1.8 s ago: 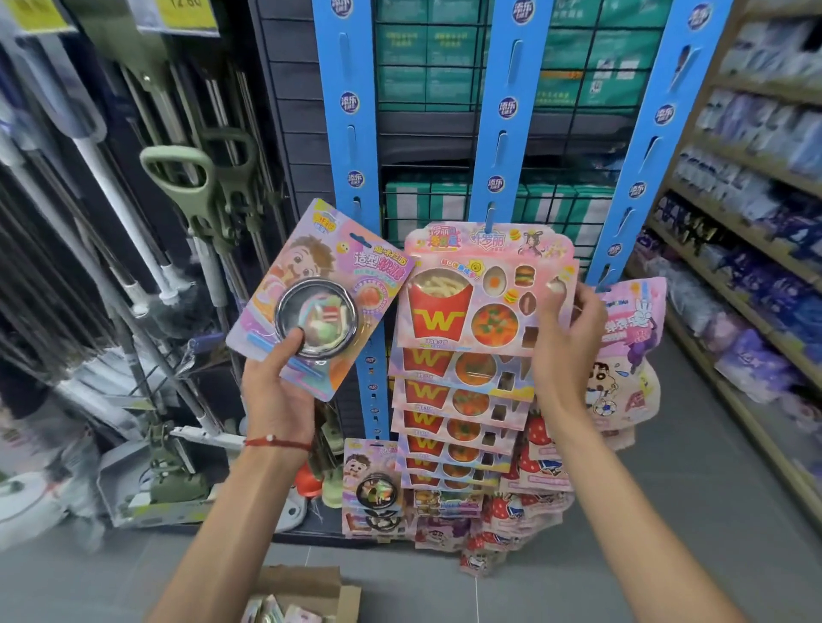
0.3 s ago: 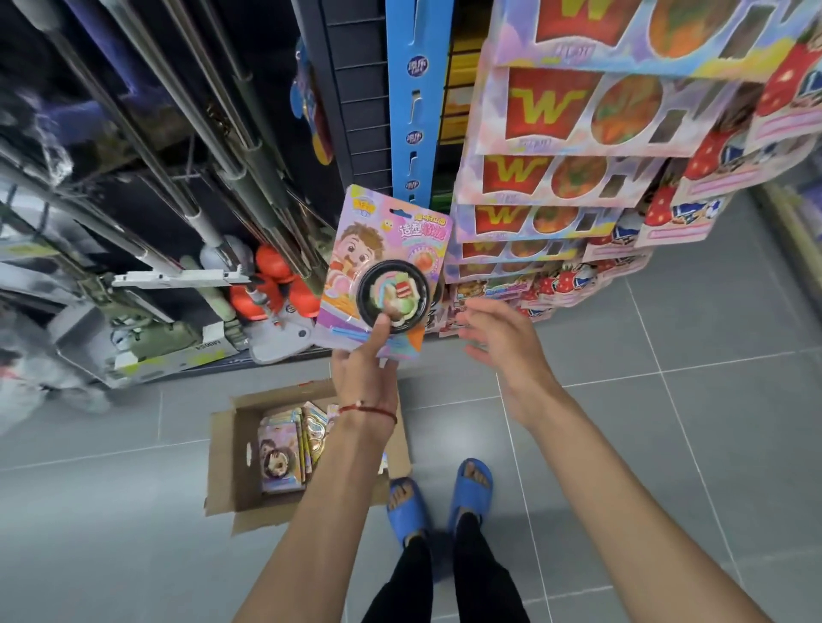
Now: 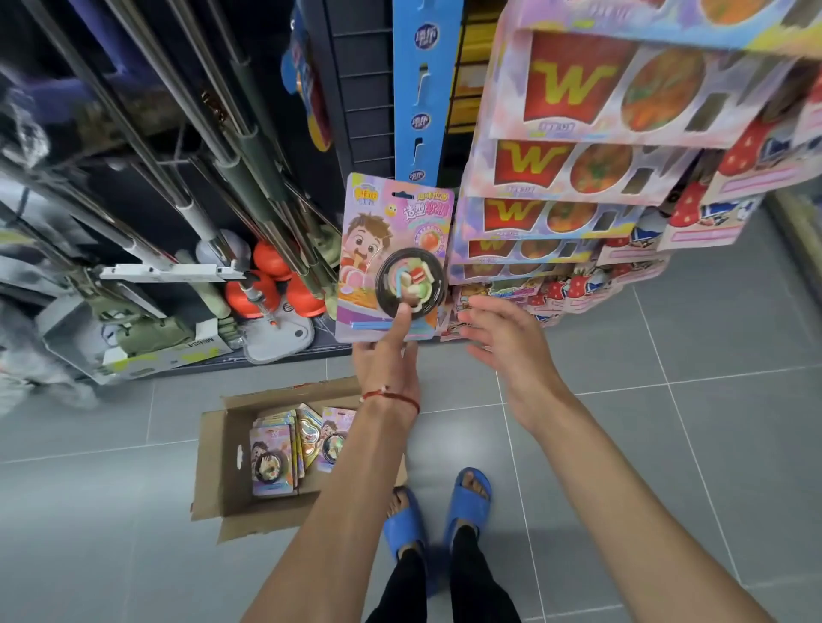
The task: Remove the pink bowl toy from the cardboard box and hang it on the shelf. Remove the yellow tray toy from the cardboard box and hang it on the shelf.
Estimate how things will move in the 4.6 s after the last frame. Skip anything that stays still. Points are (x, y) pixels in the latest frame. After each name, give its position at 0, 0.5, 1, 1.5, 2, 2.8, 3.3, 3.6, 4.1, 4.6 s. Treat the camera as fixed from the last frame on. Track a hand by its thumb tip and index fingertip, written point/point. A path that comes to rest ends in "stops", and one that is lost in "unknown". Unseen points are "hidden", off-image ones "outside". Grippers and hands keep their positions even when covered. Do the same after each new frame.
pink bowl toy pack: (394, 259) (402, 245) (403, 237) (406, 238) (410, 248) (444, 249) stops
left hand: (413, 309)/(400, 310) (414, 303)/(386, 303) (415, 287)/(378, 294) (414, 281)/(372, 292) (419, 288)/(385, 302) (259, 484)/(251, 477) (249, 495)/(248, 493) (262, 478)/(255, 477) (284, 464)/(268, 474) (287, 462)/(276, 471)
right hand: (470, 311)/(465, 299) (452, 310)/(448, 303) (446, 302)/(443, 294) (445, 300)/(441, 294) (440, 312)/(435, 304) (312, 451)/(304, 448) (311, 467)/(308, 465) (329, 453)/(335, 450) (332, 456)/(360, 447) (340, 437)/(352, 432)

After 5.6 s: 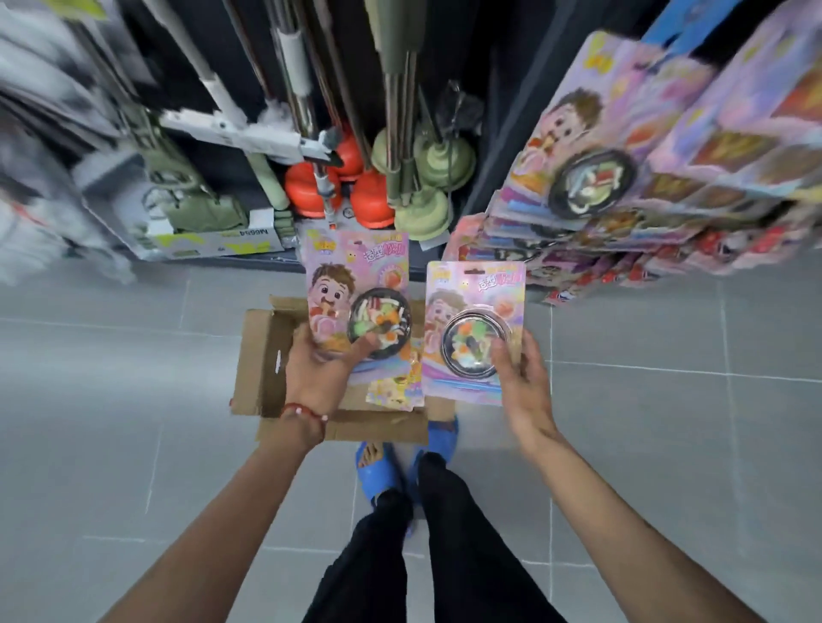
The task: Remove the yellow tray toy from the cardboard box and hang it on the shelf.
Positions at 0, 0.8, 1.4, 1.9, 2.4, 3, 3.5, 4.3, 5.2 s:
pink bowl toy pack: (358, 303) (424, 130) (450, 116) (473, 120) (466, 128) (467, 155) (525, 140) outside outside
pink bowl toy pack: (473, 331) (622, 184) (646, 116) (640, 109) (628, 98) (619, 105) (619, 121) hidden hidden
left hand: (382, 340)/(347, 318) (449, 223)/(398, 171) (476, 186)/(432, 153) (513, 189)/(437, 162) (488, 205)/(442, 166) (483, 226)/(444, 190) (539, 222)/(489, 177) (766, 56)/(668, 21) (736, 78)/(634, 64)
right hand: (492, 342)/(503, 325) (744, 198)/(697, 205) (776, 118)/(742, 122) (746, 122)/(714, 123) (721, 124)/(676, 139) (704, 127)/(675, 141) (682, 145)/(665, 160) outside/(794, 143) (756, 172)/(735, 172)

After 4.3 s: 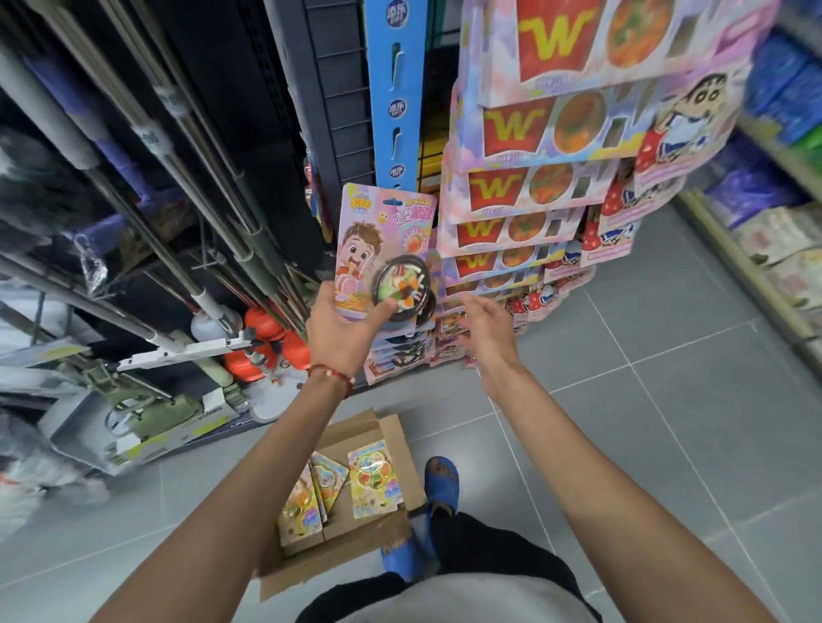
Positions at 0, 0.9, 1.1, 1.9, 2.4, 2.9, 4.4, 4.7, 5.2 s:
pink bowl toy pack: (384, 257) (393, 258) (395, 261) (383, 278) stops
yellow toy pack with orange tray: (299, 506) (299, 506) (299, 506) (299, 506) (299, 506) (294, 501) (288, 504) (271, 497) (255, 462)
yellow toy pack with lime tray: (374, 479) (374, 479) (374, 479) (374, 479) (374, 479) (370, 478) (353, 481) (357, 466) (370, 452)
left hand: (393, 302)/(361, 290) (404, 294)/(375, 284) (399, 316)/(372, 309) (221, 554)/(221, 545) (278, 542)/(280, 539) (302, 510)/(284, 516) (287, 516)/(285, 517) (269, 512)/(265, 505) (236, 487)/(242, 490)
right hand: (466, 297)/(458, 296) (454, 310)/(447, 312) (434, 324)/(426, 322) (292, 500)/(285, 499) (334, 512)/(330, 511) (368, 483)/(371, 461) (353, 481)/(361, 471) (358, 474)/(366, 459) (379, 481)/(392, 454)

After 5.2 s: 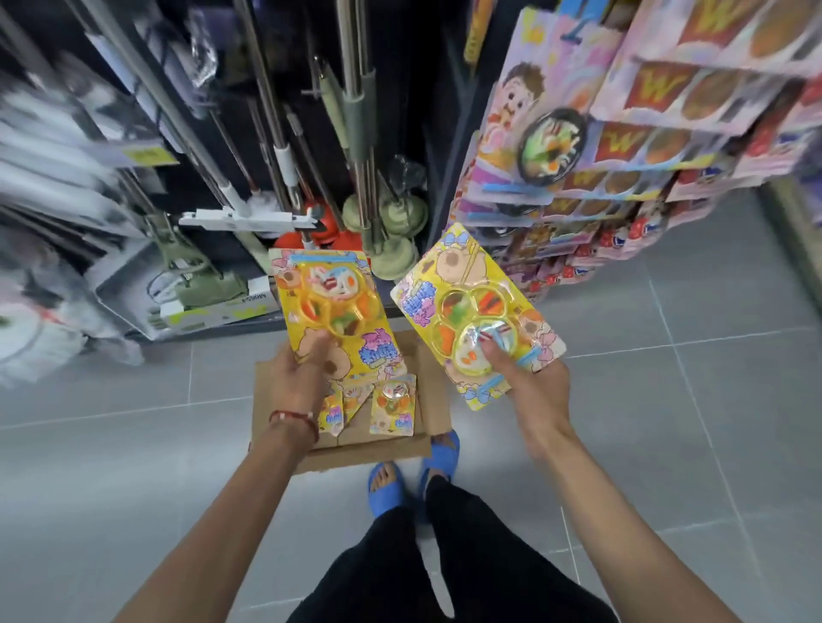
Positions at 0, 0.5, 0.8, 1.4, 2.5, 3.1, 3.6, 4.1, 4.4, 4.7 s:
yellow toy pack with orange tray: (337, 316) (347, 169) (383, 48) (410, 29) (415, 44) (418, 51) (383, 75) (442, 73) (527, 9) (575, 16)
yellow toy pack with lime tray: (477, 316) (559, 202) (582, 97) (589, 48) (580, 54) (569, 76) (573, 51) stops
left hand: (321, 330)/(322, 338) (320, 184)/(302, 197) (356, 65)/(367, 90) (383, 52)/(390, 69) (387, 76)/(396, 78) (389, 88)/(401, 86) (386, 128)/(348, 108) (491, 121)/(414, 112) (631, 11)/(450, 82) (607, 51)/(500, 78)
right hand: (483, 346)/(496, 325) (577, 246)/(607, 225) (612, 129)/(625, 135) (619, 85)/(586, 103) (586, 96)/(565, 99) (577, 114)/(546, 134) (538, 195)/(530, 202) (596, 152)/(581, 155) (658, 87)/(639, 90) (693, 34)/(664, 48)

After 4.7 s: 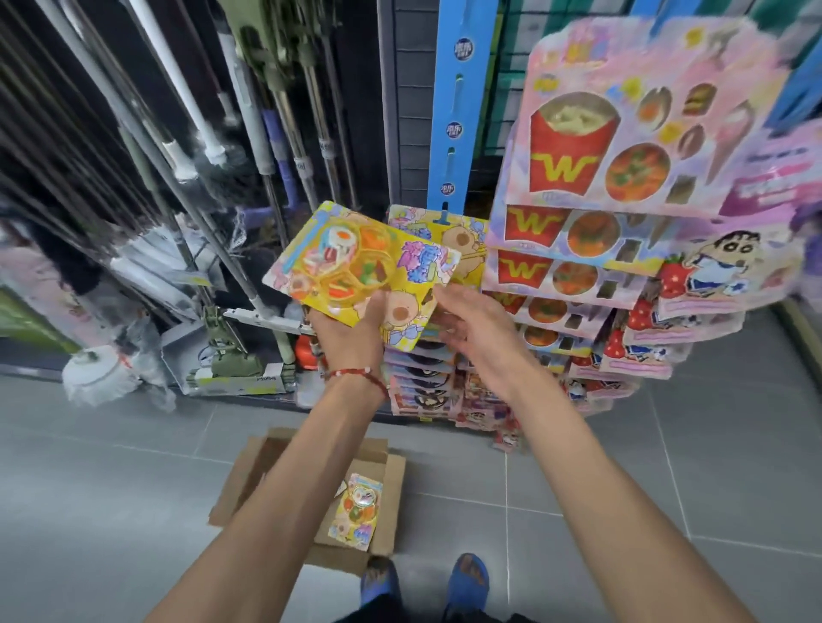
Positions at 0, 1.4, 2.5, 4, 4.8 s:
yellow toy pack with orange tray: (362, 274) (419, 245) (427, 220) (436, 222) (446, 237)
left hand: (387, 291)/(347, 289) (394, 236)/(382, 240) (412, 204)/(385, 214) (413, 202)/(391, 208) (361, 321)/(346, 308)
right hand: (434, 291)/(426, 293) (514, 227)/(488, 239) (519, 234)/(496, 246) (519, 244)/(500, 248) (425, 332)/(414, 333)

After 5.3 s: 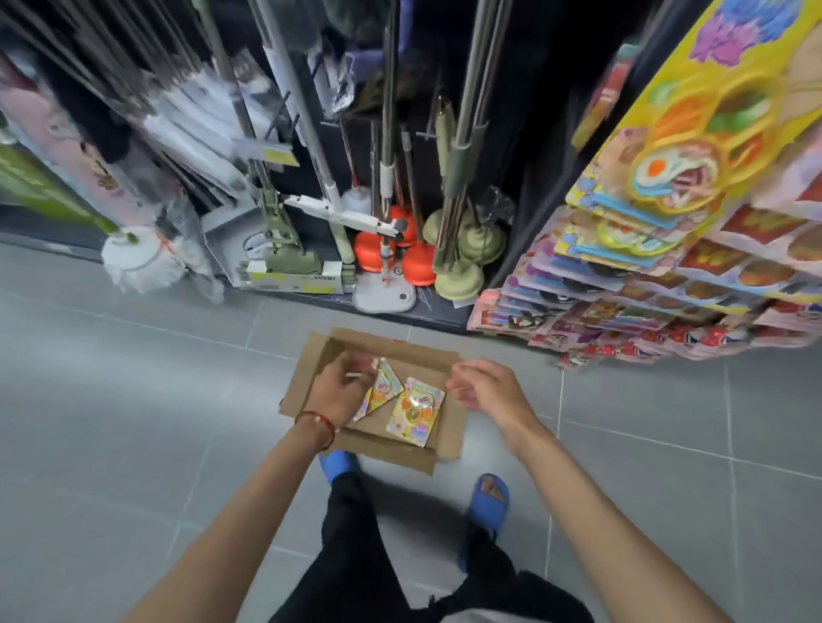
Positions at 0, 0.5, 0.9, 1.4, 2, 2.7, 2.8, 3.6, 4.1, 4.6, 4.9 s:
yellow toy pack with orange tray: (353, 384) (353, 384) (353, 384) (347, 378) (353, 385) (362, 349) (364, 345) (435, 240) (568, 86) outside outside
yellow toy pack with orange tray: (416, 411) (416, 411) (416, 411) (410, 408) (402, 409) (451, 380) (464, 380) (629, 331) outside outside outside
left hand: (369, 377)/(372, 369) (323, 392)/(330, 390) (345, 396)/(350, 390) (359, 366)/(356, 346) (355, 380)/(351, 366) (358, 360)/(347, 345) (360, 366)/(349, 347) (433, 310)/(413, 282) (563, 195)/(525, 158) (591, 110)/(543, 69) (583, 106)/(541, 61)
right hand: (458, 368)/(451, 369) (396, 389)/(390, 388) (399, 402)/(399, 398) (404, 397)/(417, 374) (399, 400)/(408, 391) (445, 385)/(459, 378) (460, 390)/(476, 384) (633, 396)/(659, 365) outside/(798, 202) outside outside

